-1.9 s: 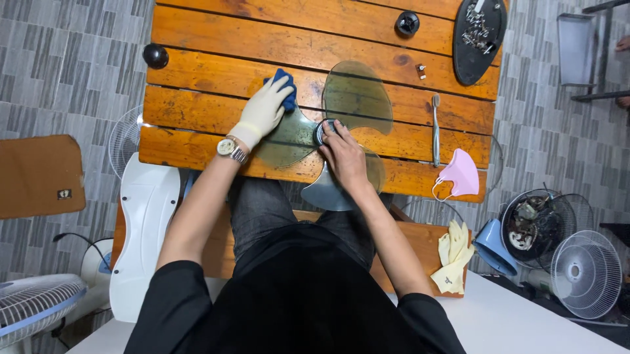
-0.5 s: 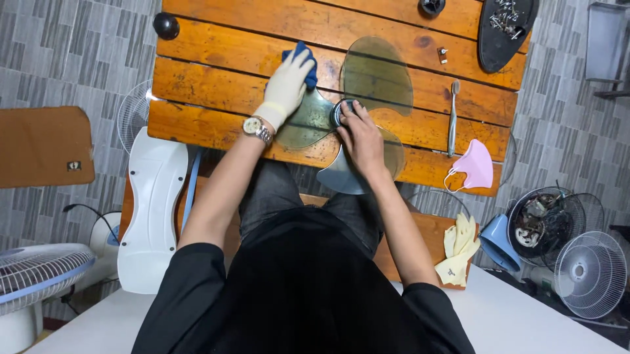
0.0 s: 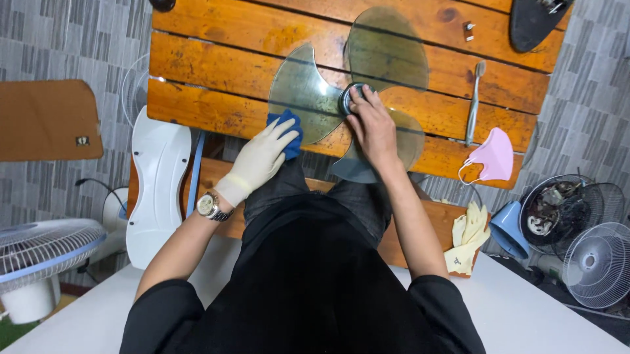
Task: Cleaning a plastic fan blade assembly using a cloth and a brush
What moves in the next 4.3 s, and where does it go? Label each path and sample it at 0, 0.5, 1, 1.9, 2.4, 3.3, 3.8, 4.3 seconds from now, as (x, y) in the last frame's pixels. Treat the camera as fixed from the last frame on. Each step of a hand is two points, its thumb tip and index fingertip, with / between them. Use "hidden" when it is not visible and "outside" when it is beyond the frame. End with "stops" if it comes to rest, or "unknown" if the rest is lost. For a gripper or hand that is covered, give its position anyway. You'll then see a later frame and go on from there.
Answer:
blue cloth: (286, 133) (311, 45) (324, 137) (282, 124) (331, 129) (274, 147) (243, 155) (228, 138)
left hand: (281, 153)/(297, 134) (313, 65)/(322, 43) (311, 155)/(333, 142) (276, 142)/(290, 122) (333, 129)/(347, 110) (274, 150)/(285, 136) (237, 148)/(240, 131) (209, 133)/(208, 115)
right hand: (346, 116)/(349, 107) (346, 116)/(350, 110) (349, 116)/(352, 111) (347, 117)/(351, 110) (349, 115)/(352, 107) (351, 116)/(350, 107) (381, 105)/(336, 90) (359, 108)/(343, 78)

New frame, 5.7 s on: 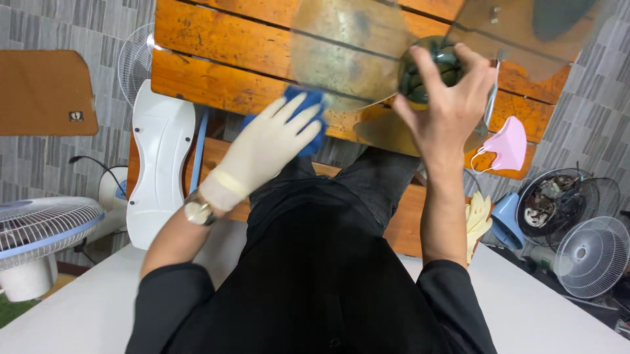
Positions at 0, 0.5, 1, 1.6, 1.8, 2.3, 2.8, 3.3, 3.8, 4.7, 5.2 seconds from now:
blue cloth: (299, 119) (247, 106) (255, 91) (300, 91) (315, 103) (294, 34) (322, 125) (259, 115) (321, 115) (245, 98) (256, 115)
translucent plastic fan blade assembly: (431, 70) (432, 80) (410, 98) (397, 92) (401, 90) (359, 120) (385, 100) (398, 98) (380, 105) (391, 83) (382, 74)
left hand: (296, 137)/(318, 121) (223, 87)/(237, 74) (241, 66)/(249, 63) (248, 72)/(297, 44) (266, 92)/(293, 82) (319, 74)/(327, 64) (314, 137)/(316, 111) (246, 101)/(243, 92) (322, 132)/(299, 96) (240, 111)/(244, 84) (249, 126)/(252, 101)
right hand: (400, 84)/(419, 49) (404, 92)/(428, 58) (387, 113)/(418, 80) (376, 107)/(401, 71) (374, 104)/(406, 68) (339, 139)/(354, 102) (358, 115)/(385, 76) (372, 108)/(401, 70) (351, 116)/(371, 82) (368, 93)/(393, 64) (358, 77)/(390, 57)

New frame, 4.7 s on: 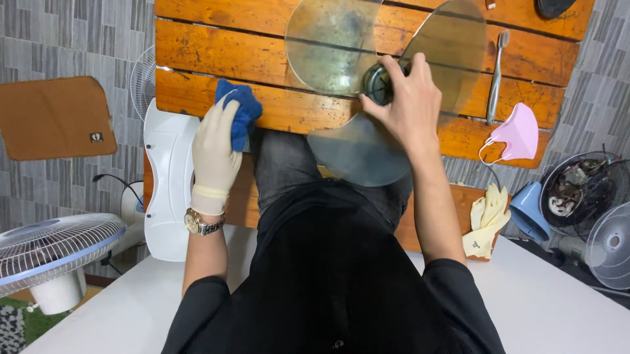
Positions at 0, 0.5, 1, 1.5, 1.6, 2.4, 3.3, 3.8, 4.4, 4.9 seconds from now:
blue cloth: (240, 110) (254, 125) (255, 114) (275, 67) (283, 68) (307, 77) (315, 32) (320, 107) (311, 62) (321, 68)
translucent plastic fan blade assembly: (385, 83) (377, 74) (371, 81) (370, 75) (370, 76) (366, 77) (367, 85) (370, 89) (362, 91) (365, 91)
left hand: (237, 123)/(239, 98) (248, 137)/(249, 113) (249, 125)/(247, 99) (258, 70)/(242, 48) (266, 69)/(250, 50) (318, 110)/(328, 84) (326, 54)/(337, 21) (319, 129)/(334, 104) (315, 84)/(322, 52) (327, 94)/(344, 67)
right hand: (363, 95)/(384, 63) (353, 79)/(384, 56) (371, 100)/(365, 68) (362, 87)/(370, 55) (363, 87)/(371, 55) (358, 86)/(370, 58) (352, 91)/(373, 66) (353, 78)/(374, 71) (337, 62)/(346, 63) (362, 45)/(359, 50)

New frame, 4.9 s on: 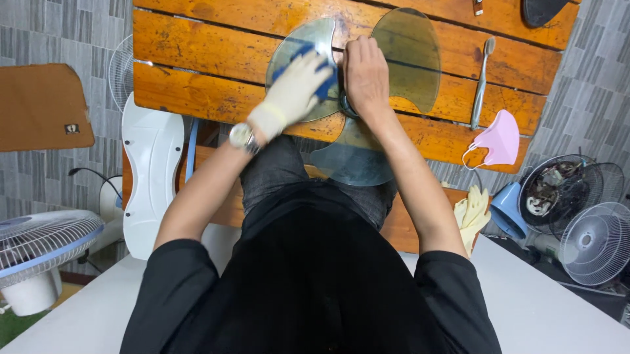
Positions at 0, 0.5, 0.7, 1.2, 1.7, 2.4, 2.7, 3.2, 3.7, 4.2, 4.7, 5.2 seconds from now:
blue cloth: (310, 71) (325, 86) (323, 56) (318, 92) (282, 95) (301, 74) (288, 127) (290, 90) (299, 59) (269, 118) (182, 87) (298, 40)
left hand: (316, 98)/(334, 71) (324, 108)/(340, 79) (320, 67)/(346, 36) (324, 114)/(342, 86) (267, 110)/(296, 94) (305, 85)/(331, 66) (271, 149)/(303, 130) (286, 102)/(313, 84) (297, 75)/(326, 56) (274, 133)/(282, 120) (154, 60)/(138, 47) (262, 19)/(253, 13)
right hand: (352, 50)/(349, 55) (350, 54)/(347, 57) (346, 51)/(348, 58) (353, 50)/(352, 56) (349, 59)/(347, 57) stops

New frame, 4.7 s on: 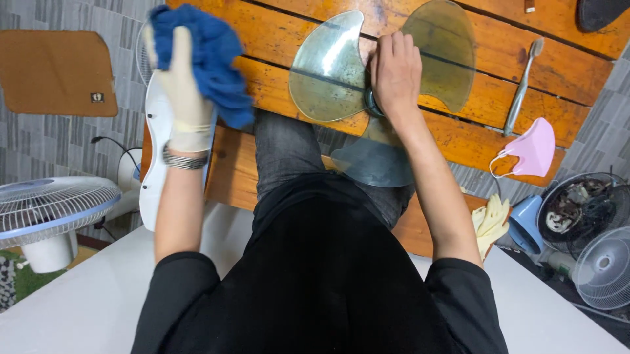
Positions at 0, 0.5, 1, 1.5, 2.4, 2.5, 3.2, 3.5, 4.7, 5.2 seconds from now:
blue cloth: (209, 61) (331, 21) (325, 68) (342, 33) (364, 88) (363, 88) (264, 111) (272, 108) (306, 65) (332, 29)
translucent plastic fan blade assembly: (380, 96) (382, 97) (381, 96) (382, 97) (384, 96) (383, 96) (387, 100) (383, 100) (425, 71) (380, 82)
left hand: (183, 30)/(168, 14) outside (325, 88)/(327, 57) (341, 55)/(349, 31) (357, 103)/(370, 71) (357, 105)/(367, 77) (266, 107)/(258, 94) (266, 102)/(263, 91) (308, 89)/(300, 55) (323, 45)/(333, 33)
right hand: (379, 50)/(383, 52) (379, 48)/(384, 50) (378, 50)/(381, 49) (377, 51)/(381, 50) (380, 49)/(382, 49) (382, 49)/(382, 51) (377, 113)/(392, 79) (370, 125)/(376, 84) (391, 78)/(434, 34) (343, 93)/(378, 48)

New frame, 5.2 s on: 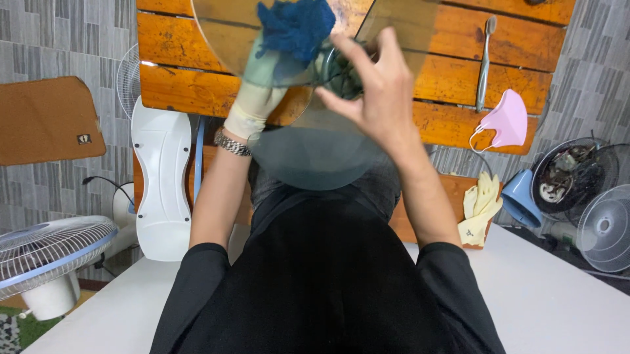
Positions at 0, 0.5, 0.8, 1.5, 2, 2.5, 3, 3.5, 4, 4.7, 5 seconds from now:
blue cloth: (295, 29) (254, 39) (251, 63) (304, 67) (337, 112) (300, 46) (333, 79) (347, 86) (343, 93) (309, 89) (303, 73)
translucent plastic fan blade assembly: (346, 69) (369, 61) (378, 51) (372, 48) (368, 49) (371, 51) (371, 54) (372, 55) (370, 61) (369, 61) (369, 68)
left hand: (290, 45)/(298, 34) (263, 67)/(256, 47) (237, 70)/(239, 52) (307, 82)/(304, 59) (332, 135)/(338, 118) (298, 68)/(298, 41) (324, 93)/(333, 76) (345, 99)/(348, 87) (341, 109)/(346, 101) (301, 105)/(311, 84) (298, 92)/(302, 73)
right hand: (314, 85)/(338, 37) (350, 79)/(372, 36) (359, 60)/(387, 30) (347, 62)/(379, 19) (349, 62)/(378, 24) (349, 60)/(388, 34) (352, 62)/(388, 36) (354, 57)/(387, 36) (371, 49)/(383, 37) (366, 52)/(381, 32) (360, 28)/(362, 33)

